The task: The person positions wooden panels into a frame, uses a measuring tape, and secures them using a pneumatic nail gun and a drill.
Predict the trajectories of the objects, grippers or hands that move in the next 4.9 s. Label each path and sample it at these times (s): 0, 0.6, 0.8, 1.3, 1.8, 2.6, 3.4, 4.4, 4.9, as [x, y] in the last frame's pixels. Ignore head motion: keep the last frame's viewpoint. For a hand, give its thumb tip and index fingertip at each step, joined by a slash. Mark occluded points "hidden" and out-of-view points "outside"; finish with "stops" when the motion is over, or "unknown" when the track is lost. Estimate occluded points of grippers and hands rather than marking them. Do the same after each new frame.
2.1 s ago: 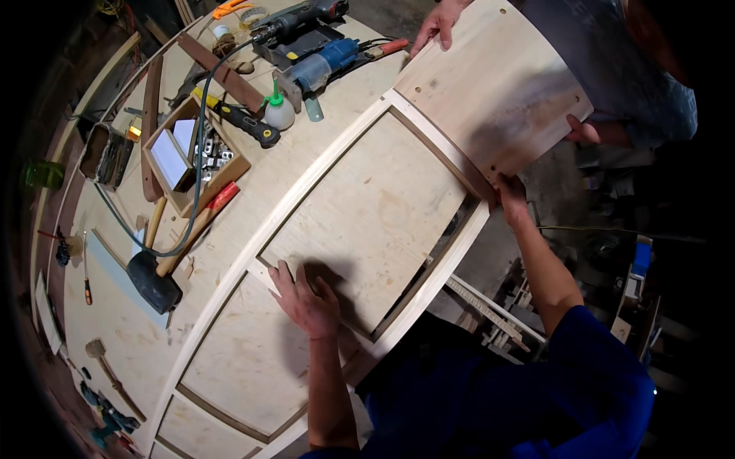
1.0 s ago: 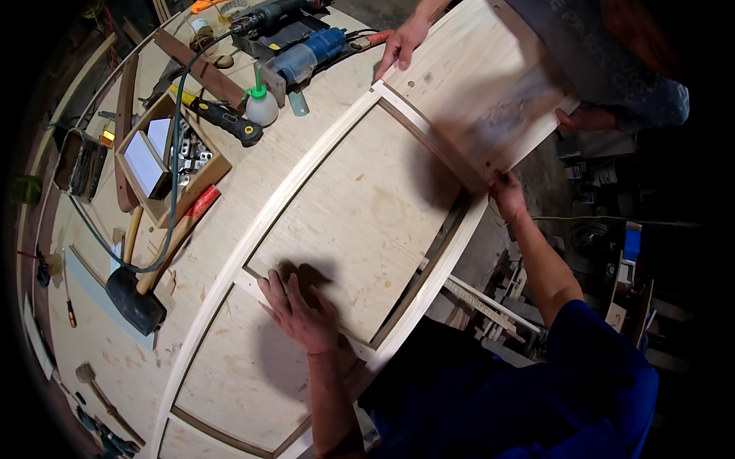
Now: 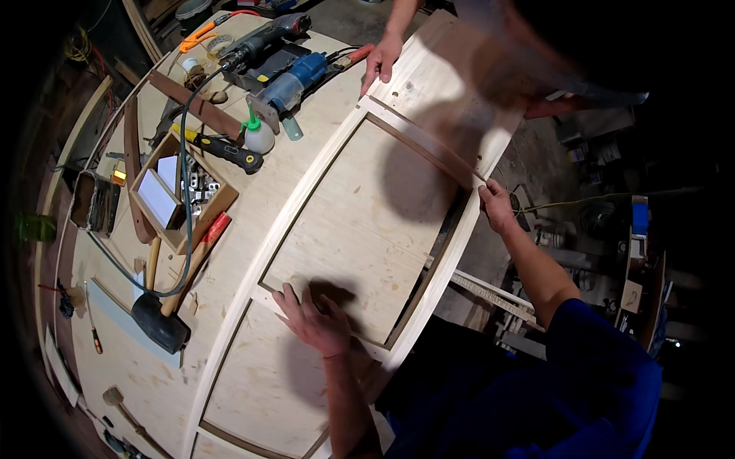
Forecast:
left hand: [318, 298]/[308, 289] [318, 298]/[308, 287] [318, 298]/[307, 287] [318, 297]/[308, 287] [319, 295]/[307, 287] [312, 299]/[300, 289] [315, 291]/[288, 282] [332, 316]/[288, 318] [322, 311]/[285, 309]
right hand: [479, 187]/[477, 185] [473, 198]/[473, 190] [473, 197]/[472, 191] [473, 196]/[472, 190] [471, 197]/[471, 190] [464, 198]/[466, 189] [424, 246]/[424, 239] [402, 260]/[405, 278] [389, 262]/[393, 279]

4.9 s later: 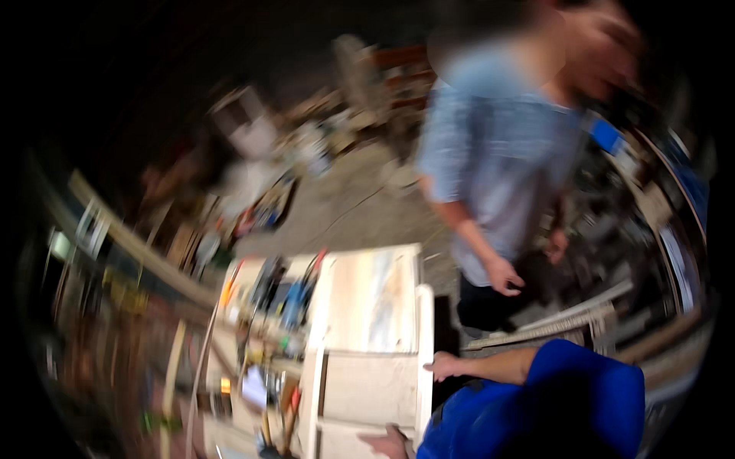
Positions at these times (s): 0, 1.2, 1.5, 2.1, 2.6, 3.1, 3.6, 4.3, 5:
left hand: [387, 416]/[361, 423] [393, 409]/[365, 421] [405, 425]/[389, 444] [411, 427]/[401, 448] [420, 427]/[402, 443] outside outside outside outside
right hand: [422, 367]/[433, 376] [404, 372]/[411, 366] [423, 381]/[421, 378] [427, 378]/[425, 379] [429, 378]/[426, 384] [432, 384]/[421, 389] [411, 401]/[407, 402] [376, 378]/[376, 380] [395, 426]/[394, 425]

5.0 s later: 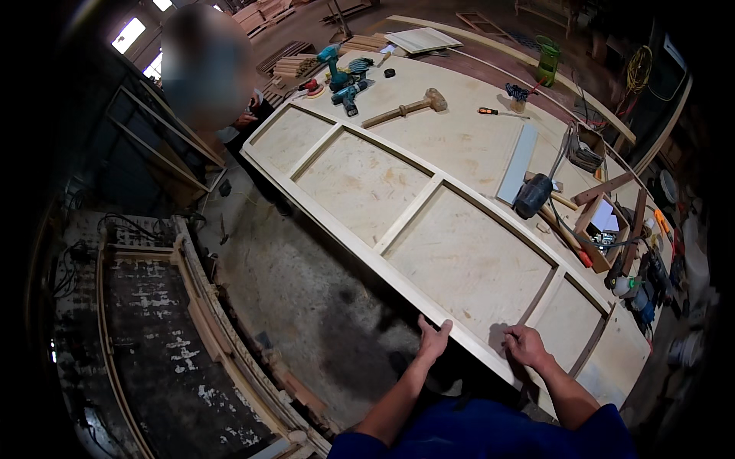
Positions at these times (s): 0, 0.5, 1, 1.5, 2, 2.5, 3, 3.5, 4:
small teal cordless drill: [347, 96] [347, 96] [347, 96] [347, 96] [357, 98] [290, 106] [280, 131] [292, 141] [294, 149]
dark screwdriver bit: hidden hidden hidden hidden hidden hidden [272, 115] [281, 124] [315, 128]
left hand: [449, 322]/[419, 316] [325, 358]/[327, 357] [286, 331]/[289, 333] [263, 284]/[267, 288] [240, 206]/[244, 210] [277, 109]/[289, 112] [281, 115]/[278, 119] [287, 119]/[293, 126] [312, 130]/[311, 133]
right hand: [508, 338]/[506, 334] [395, 328]/[397, 322] [339, 196]/[343, 196] [350, 120]/[356, 117] [363, 116]/[373, 105] [287, 122]/[297, 116] [273, 140]/[280, 136] [284, 149]/[287, 148] [277, 162]/[281, 164]

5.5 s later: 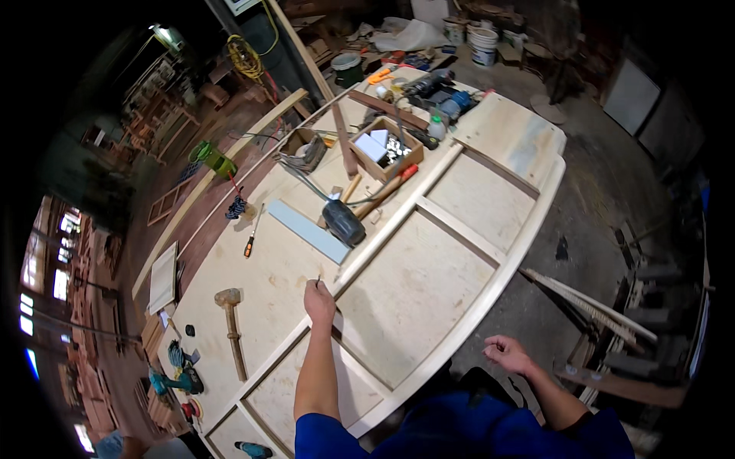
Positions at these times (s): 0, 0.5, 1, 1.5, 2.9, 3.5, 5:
thin metal drill bit: hidden hidden hidden hidden hidden [400, 90] [240, 448]
left hand: [321, 282]/[320, 284] [327, 277]/[328, 283] [326, 288]/[327, 295] [323, 281]/[333, 293] [323, 282]/[333, 297] [326, 291]/[329, 296] [324, 435]/[318, 435]
right hand: [486, 350]/[485, 343] [396, 223]/[392, 220] [334, 179]/[332, 175] [425, 114]/[422, 111] [421, 99]/[421, 100] [402, 90]/[405, 94] [238, 456]/[241, 456]

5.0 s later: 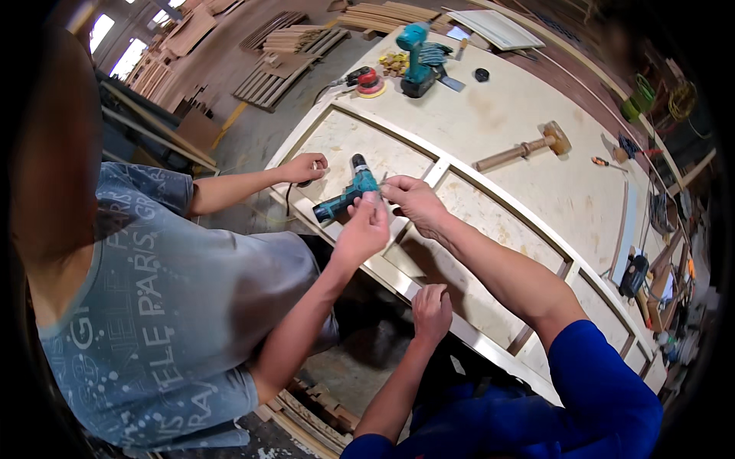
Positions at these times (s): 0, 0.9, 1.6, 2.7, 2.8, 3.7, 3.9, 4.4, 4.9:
thin metal drill bit: [382, 181] [287, 193] stops
left hand: [444, 293]/[443, 286] [443, 288]/[442, 284] [450, 287]/[448, 284] [445, 290]/[444, 287] [447, 289]/[446, 286] [452, 289]/[450, 284] [454, 289]/[450, 284] [455, 283]/[452, 279] [438, 287]/[434, 284]
right hand: [380, 187]/[378, 190] [621, 286]/[626, 280] [542, 292]/[565, 281] [537, 296]/[562, 285] [539, 297]/[564, 286] [544, 295]/[566, 284] [546, 293]/[566, 283] [545, 295]/[565, 284] [536, 295]/[557, 286]

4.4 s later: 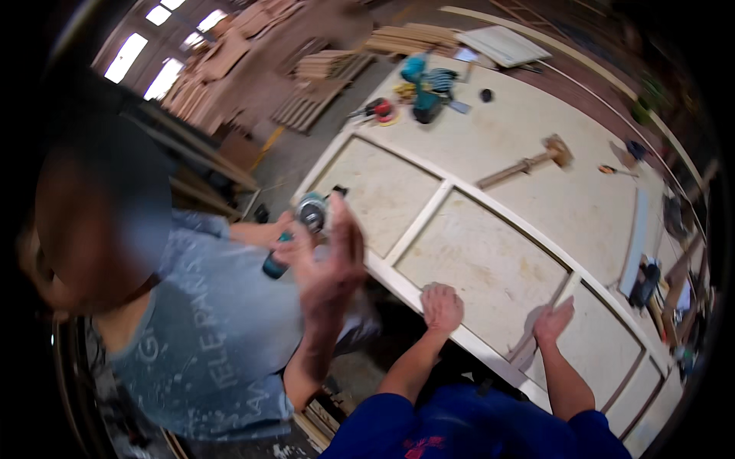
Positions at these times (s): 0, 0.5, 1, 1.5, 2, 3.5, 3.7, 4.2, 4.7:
wooden box of metal hardware: [680, 298] [680, 298] [680, 298] [680, 298] [680, 299] [631, 221] [602, 213] [598, 206] [598, 206]
left hand: [457, 296]/[454, 294] [443, 301]/[439, 298] [443, 302]/[437, 295] [528, 316]/[517, 297] [527, 314]/[512, 301] [531, 323]/[522, 305] [533, 326]/[524, 309] [540, 323]/[532, 306] [545, 323]/[538, 306]
right hand: [550, 308]/[571, 297] [538, 308]/[561, 298] [605, 284]/[613, 281] [653, 305]/[659, 299] [660, 300]/[660, 301] [615, 261]/[619, 259] [593, 254]/[595, 252] [622, 270]/[632, 251] [593, 341]/[607, 321]

